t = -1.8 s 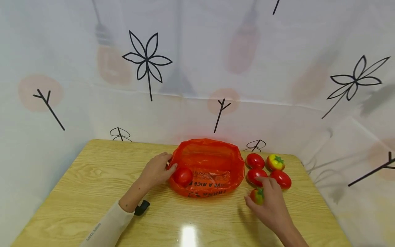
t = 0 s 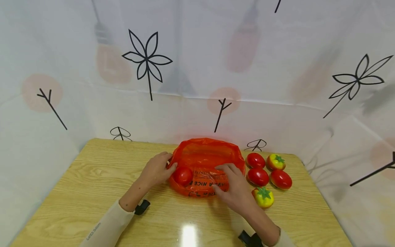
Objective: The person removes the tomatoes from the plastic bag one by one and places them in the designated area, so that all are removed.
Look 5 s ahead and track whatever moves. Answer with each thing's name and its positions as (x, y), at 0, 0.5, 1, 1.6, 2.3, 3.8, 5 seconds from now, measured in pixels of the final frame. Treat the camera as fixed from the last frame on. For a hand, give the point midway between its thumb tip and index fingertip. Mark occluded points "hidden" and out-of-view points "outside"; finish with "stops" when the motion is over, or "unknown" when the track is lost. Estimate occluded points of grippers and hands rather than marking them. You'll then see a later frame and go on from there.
red tomato: (183, 176) (183, 176) (183, 176) (183, 176) (183, 176) (184, 175) (196, 170)
right hand: (219, 178) (212, 178) (205, 178) (197, 177) (190, 176) (186, 177) (198, 172)

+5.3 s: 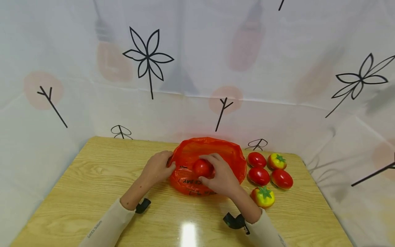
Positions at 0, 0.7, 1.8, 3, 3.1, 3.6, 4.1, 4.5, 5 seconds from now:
red tomato: (203, 168) (213, 170) (226, 173) (243, 177) (244, 177) (251, 179) (258, 180) (262, 182) (269, 186)
right hand: (204, 170) (216, 171) (230, 174) (244, 178) (246, 178) (254, 179) (261, 181) (265, 182) (273, 186)

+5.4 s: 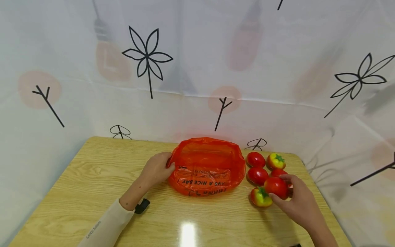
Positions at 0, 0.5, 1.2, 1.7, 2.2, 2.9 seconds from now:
red tomato: (276, 188) (285, 190) (286, 194) (286, 195) stops
right hand: (282, 188) (291, 189) (294, 196) (293, 197) (292, 198) (293, 193)

